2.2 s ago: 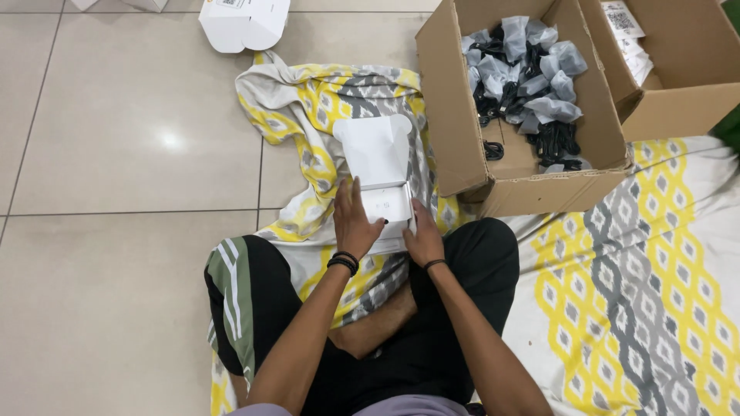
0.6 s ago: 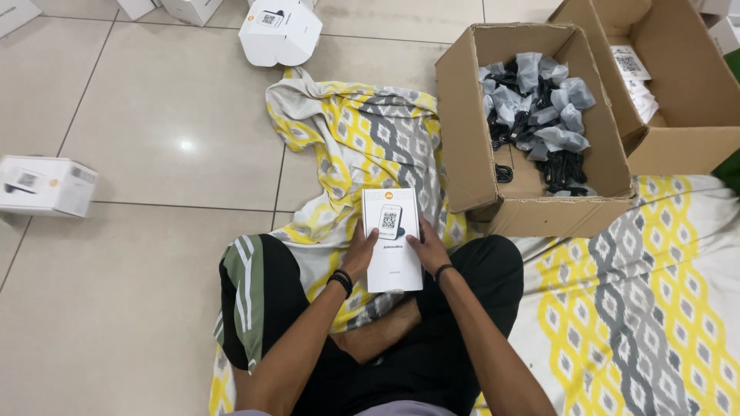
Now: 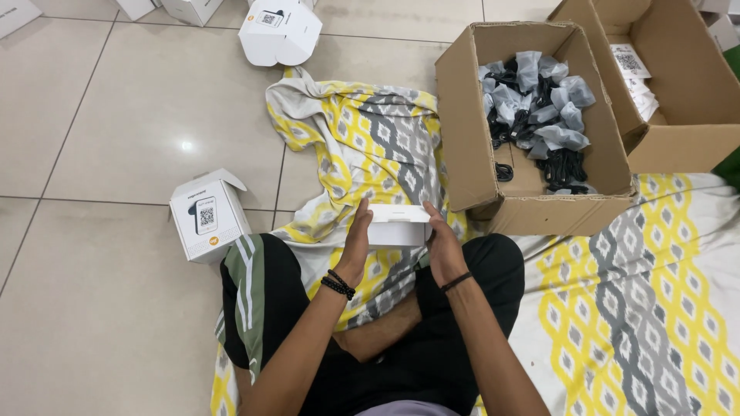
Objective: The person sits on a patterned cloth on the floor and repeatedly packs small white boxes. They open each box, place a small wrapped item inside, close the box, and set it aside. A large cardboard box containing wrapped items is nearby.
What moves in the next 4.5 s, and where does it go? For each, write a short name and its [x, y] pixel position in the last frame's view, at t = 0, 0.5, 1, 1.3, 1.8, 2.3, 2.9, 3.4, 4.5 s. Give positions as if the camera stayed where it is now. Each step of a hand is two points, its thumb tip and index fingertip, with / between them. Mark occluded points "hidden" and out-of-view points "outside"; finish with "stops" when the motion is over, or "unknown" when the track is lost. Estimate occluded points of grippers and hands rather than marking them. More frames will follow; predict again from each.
small white product box: [398, 224] [429, 232] [679, 238] [669, 239] [670, 233] stops
small white product box: [209, 216] [209, 216] [209, 216] [209, 216] [209, 216] [222, 220] [370, 218] [416, 227] [399, 203]
left hand: [368, 214]/[366, 200] [419, 245]/[398, 207] [680, 234]/[734, 197] [652, 223]/[696, 204] [280, 233]/[275, 213] [201, 246]/[195, 240] [327, 186]/[342, 180] [404, 189]/[399, 170] [372, 138]/[385, 106]
right hand: [435, 217]/[424, 203] [456, 251]/[474, 216] [713, 275]/outside [682, 268]/[714, 261] [332, 221]/[331, 211] [250, 252]/[251, 221] [431, 222]/[420, 215] [445, 230]/[431, 224] [401, 240]/[396, 222]

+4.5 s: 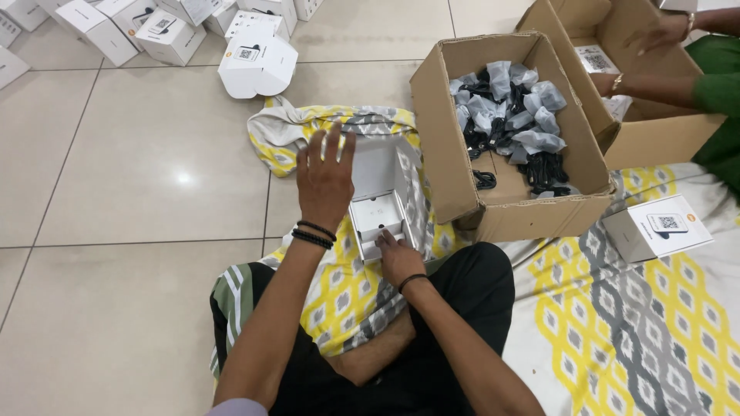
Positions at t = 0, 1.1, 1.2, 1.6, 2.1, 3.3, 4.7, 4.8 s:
white cardboard insert: [377, 216] [356, 196] [326, 204] [324, 226] [305, 234] stops
plastic-wrapped adapter: hidden hidden hidden hidden hidden [361, 216] [381, 221] [381, 218]
coiled black cable: [484, 180] [484, 180] [484, 180] [484, 180] [480, 165] [373, 227] stops
left hand: [337, 164]/[346, 133] [348, 218]/[330, 186] [324, 224]/[303, 198] [329, 234]/[311, 209] [464, 136]/[463, 126] [361, 211]/[367, 196] [364, 229]/[366, 214] [365, 233]/[367, 211]
right hand: [385, 257]/[379, 239] [379, 265]/[379, 247] [381, 266]/[381, 248] [468, 175]/[467, 169] [482, 177]/[489, 172] [372, 238]/[366, 205] [382, 213]/[385, 217] [380, 212]/[384, 213]

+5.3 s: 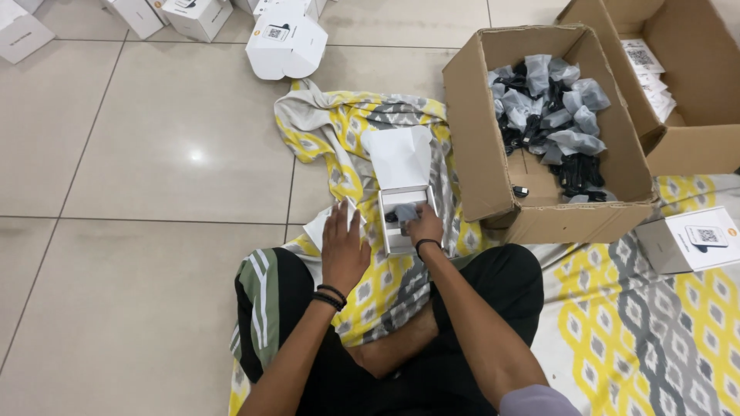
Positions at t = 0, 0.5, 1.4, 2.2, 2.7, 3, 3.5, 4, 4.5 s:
small white product box: [406, 210] [406, 210] [406, 210] [407, 211] [399, 209] [404, 215] [415, 234] stops
white cardboard insert: [327, 226] [332, 230] [409, 217] [409, 208] [400, 214] [400, 214] hidden hidden hidden
left hand: [366, 245]/[359, 213] [330, 258]/[315, 240] [386, 228]/[387, 211] [392, 226]/[398, 200] [361, 167]/[377, 171] [348, 179]/[373, 181] [380, 204]/[388, 200] [379, 213]/[388, 205] [391, 218]/[396, 208]
right hand: [407, 223]/[414, 209] [354, 227]/[355, 212] [437, 218]/[439, 204] [429, 242]/[438, 210] [436, 162]/[422, 171] [457, 174]/[429, 179] [441, 202]/[426, 198] [455, 197]/[433, 198] [453, 199]/[434, 198]

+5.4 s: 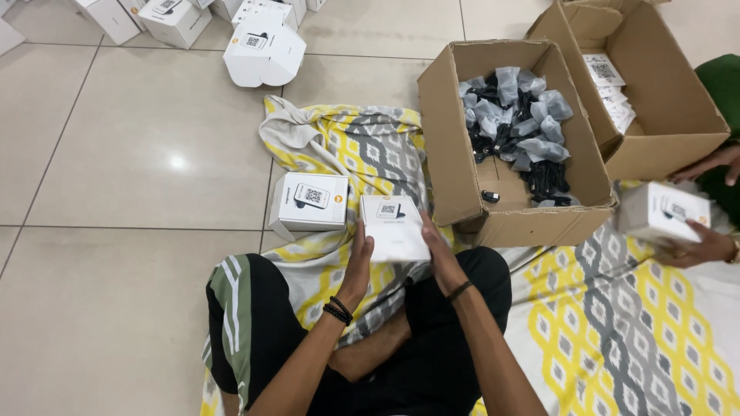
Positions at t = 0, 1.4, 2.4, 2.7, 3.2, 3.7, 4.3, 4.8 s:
small white product box: [393, 229] [395, 244] [673, 245] stops
small white product box: [309, 205] [309, 205] [309, 205] [309, 205] [269, 210] [335, 222] [379, 232] [386, 228]
left hand: [374, 239]/[359, 225] [374, 256]/[365, 231] [585, 265]/[591, 236] [369, 232]/[361, 204] [242, 213]/[234, 222] [322, 247]/[292, 237] [379, 267]/[386, 281] [396, 211]/[386, 177]
right hand: [423, 230]/[420, 216] [430, 255]/[432, 227] [620, 248]/[631, 240] [397, 237]/[399, 220] [288, 229]/[295, 207] [374, 217]/[370, 198] [384, 312]/[385, 294] [385, 272]/[381, 249]

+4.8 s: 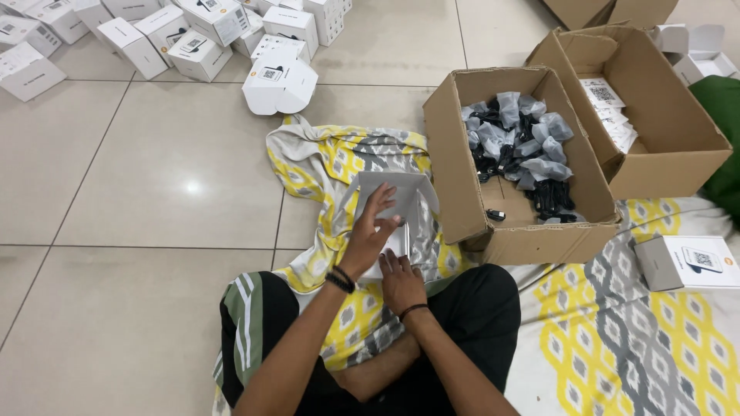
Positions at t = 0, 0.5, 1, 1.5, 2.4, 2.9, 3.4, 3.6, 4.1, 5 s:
white cardboard insert: [395, 240] [386, 248] [388, 208] [323, 258] [331, 246] stops
plastic-wrapped adapter: hidden hidden hidden hidden hidden [504, 149] [356, 223] [372, 234] [386, 247] [389, 233]
coiled black cable: [495, 215] [495, 215] [495, 215] [495, 215] [503, 196] [491, 245] [377, 235] [392, 239] [385, 238] [375, 236]
left hand: [397, 217]/[388, 186] [378, 245]/[379, 230] [376, 225]/[369, 193] [314, 274]/[303, 254] [522, 154]/[523, 151] [499, 164]/[501, 154] [356, 217]/[361, 210] [370, 215]/[376, 212] [370, 262]/[369, 263] [377, 270]/[377, 270]
right hand: [389, 280]/[384, 258] [389, 297]/[388, 277] [385, 294]/[387, 277] [397, 268]/[399, 247] [513, 197]/[517, 195] [494, 241]/[496, 232] [371, 251]/[367, 221] [370, 261]/[369, 240] [386, 247]/[385, 253] [388, 238]/[393, 229]

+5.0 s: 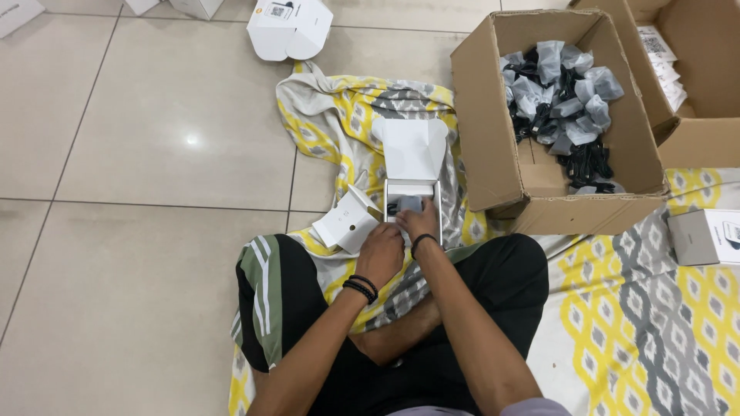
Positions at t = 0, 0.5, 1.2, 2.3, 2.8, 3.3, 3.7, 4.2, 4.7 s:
white cardboard insert: [348, 221] [347, 205] [413, 207] [410, 205] [407, 205] [409, 194] [406, 213] [406, 213] hidden
left hand: [398, 248]/[398, 247] [337, 234]/[331, 222] [408, 212]/[402, 203] [394, 203]/[387, 210] [392, 195]/[383, 195] [413, 211]/[410, 200] [372, 142]/[389, 152] [374, 174]/[386, 176] [381, 182]/[393, 180]
right hand: [406, 211]/[412, 201] [370, 211]/[376, 188] [416, 220]/[438, 195] [425, 209]/[444, 188] [430, 231]/[445, 195] [431, 228]/[443, 191] [448, 153]/[431, 158] [465, 178]/[438, 179] [459, 185]/[438, 180]

